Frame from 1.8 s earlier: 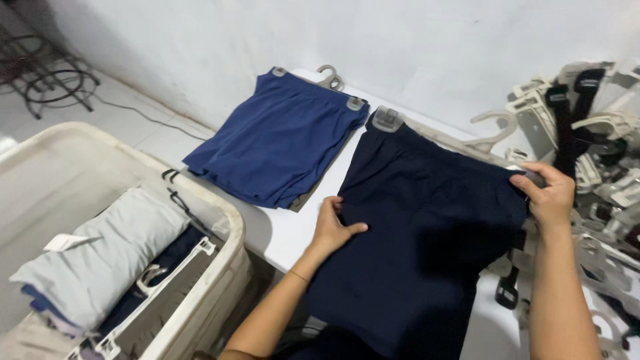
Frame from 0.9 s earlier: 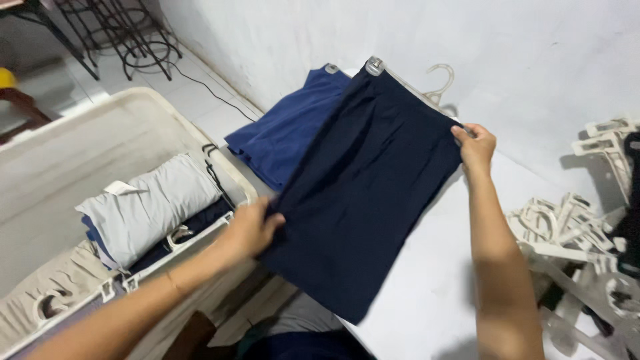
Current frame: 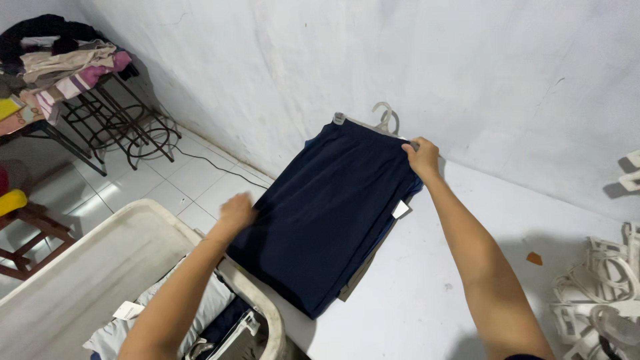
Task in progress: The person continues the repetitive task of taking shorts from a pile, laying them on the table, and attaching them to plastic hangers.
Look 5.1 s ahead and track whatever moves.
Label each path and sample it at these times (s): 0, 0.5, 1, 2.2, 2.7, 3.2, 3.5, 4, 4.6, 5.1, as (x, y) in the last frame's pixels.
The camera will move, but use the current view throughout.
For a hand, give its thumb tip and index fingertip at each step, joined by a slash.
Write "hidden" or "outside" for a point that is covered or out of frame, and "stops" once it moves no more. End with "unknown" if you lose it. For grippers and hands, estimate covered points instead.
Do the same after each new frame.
navy shorts: (322, 210) (315, 213) (315, 214) (358, 256) (410, 326) (417, 333) (417, 341) (425, 348) stops
translucent grey clip hanger: (374, 128) (360, 143) (365, 154) (437, 254) outside outside outside outside outside (575, 351)
stack of blue and olive shorts on hangers: (368, 255) (368, 255) (368, 255) (457, 324) outside outside outside outside outside hidden
left hand: (256, 212)/(249, 206) (359, 148)/(348, 140) (352, 160)/(353, 153) (423, 252)/(426, 244) outside/(518, 349) outside outside outside outside (363, 331)/(335, 303)
right hand: (403, 145)/(411, 141) (388, 178)/(388, 169) (402, 158)/(419, 155) (443, 327)/(504, 329) outside outside outside outside outside (483, 300)/(490, 270)

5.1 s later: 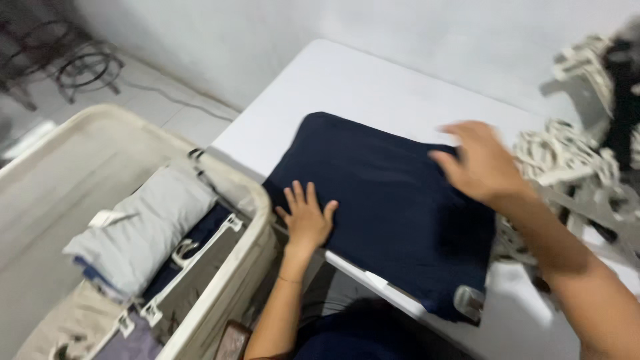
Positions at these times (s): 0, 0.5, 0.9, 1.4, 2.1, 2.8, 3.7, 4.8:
navy shorts: (385, 210) (378, 206) (379, 199) (451, 232) (510, 284) (526, 273) (500, 191) (509, 203)
stack of blue and olive shorts on hangers: hidden hidden hidden (424, 162) (442, 219) (452, 228) (426, 199) (441, 242)
left hand: (336, 203)/(310, 186) (312, 213)/(275, 199) (314, 213)/(283, 210) (389, 241)/(368, 203) (438, 280)/(470, 280) (477, 241)/(480, 210) (499, 314)/(471, 202) (434, 193)/(435, 129)
right hand: (436, 154)/(443, 131) (311, 146)/(327, 124) (331, 140)/(326, 128) (452, 125)/(440, 124) (442, 211)/(430, 181) (540, 281)/(529, 295) (531, 242)/(470, 232) (474, 246)/(492, 231)

